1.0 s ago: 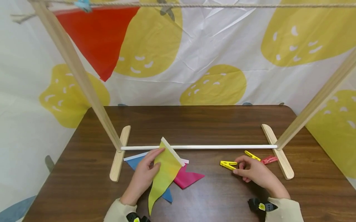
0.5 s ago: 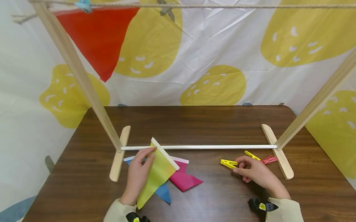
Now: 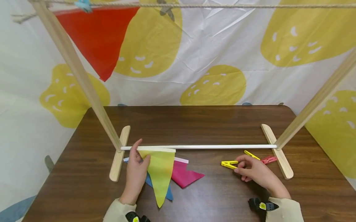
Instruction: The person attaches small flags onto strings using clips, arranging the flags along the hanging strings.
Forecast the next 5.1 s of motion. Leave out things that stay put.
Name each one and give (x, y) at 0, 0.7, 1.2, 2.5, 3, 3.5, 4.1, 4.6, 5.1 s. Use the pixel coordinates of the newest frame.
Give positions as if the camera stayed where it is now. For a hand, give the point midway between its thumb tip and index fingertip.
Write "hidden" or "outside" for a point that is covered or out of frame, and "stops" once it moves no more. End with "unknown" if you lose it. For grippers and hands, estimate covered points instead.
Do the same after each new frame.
yellow triangular flag: (160, 168) (166, 168) (165, 168) (170, 166) (170, 166) (172, 155) (173, 158) stops

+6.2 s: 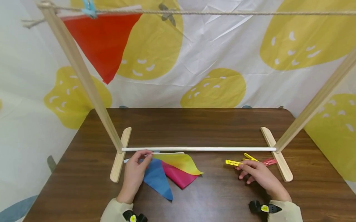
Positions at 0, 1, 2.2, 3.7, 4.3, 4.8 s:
yellow triangular flag: (178, 162) (172, 161) (174, 158) (164, 130) (157, 122) (156, 112)
yellow clothespin: (234, 163) (233, 152) (232, 143) (227, 127) (221, 113) (210, 102)
left hand: (156, 151) (155, 154) (154, 149) (142, 120) (136, 108) (132, 98)
right hand: (237, 163) (237, 152) (237, 145) (232, 129) (227, 117) (217, 107)

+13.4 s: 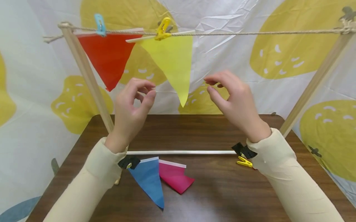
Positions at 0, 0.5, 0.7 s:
left hand: (158, 90) (159, 114) (163, 121)
right hand: (208, 86) (218, 104) (221, 111)

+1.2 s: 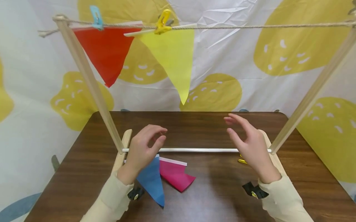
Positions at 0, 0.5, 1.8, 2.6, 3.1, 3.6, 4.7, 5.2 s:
blue triangular flag: (151, 178) (151, 178) (151, 178) (151, 178) (151, 178) (151, 178) (148, 187) (146, 182)
left hand: (169, 133) (165, 140) (160, 145) (156, 147) (153, 147) (151, 147) (160, 156) (154, 153)
right hand: (227, 121) (227, 129) (240, 141) (244, 146) (244, 149) (246, 151) (241, 156) (242, 157)

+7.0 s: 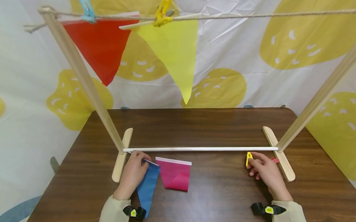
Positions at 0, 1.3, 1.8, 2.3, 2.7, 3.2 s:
blue triangular flag: (148, 183) (151, 174) (151, 173) (161, 171) stops
left hand: (152, 158) (154, 156) (154, 153) stops

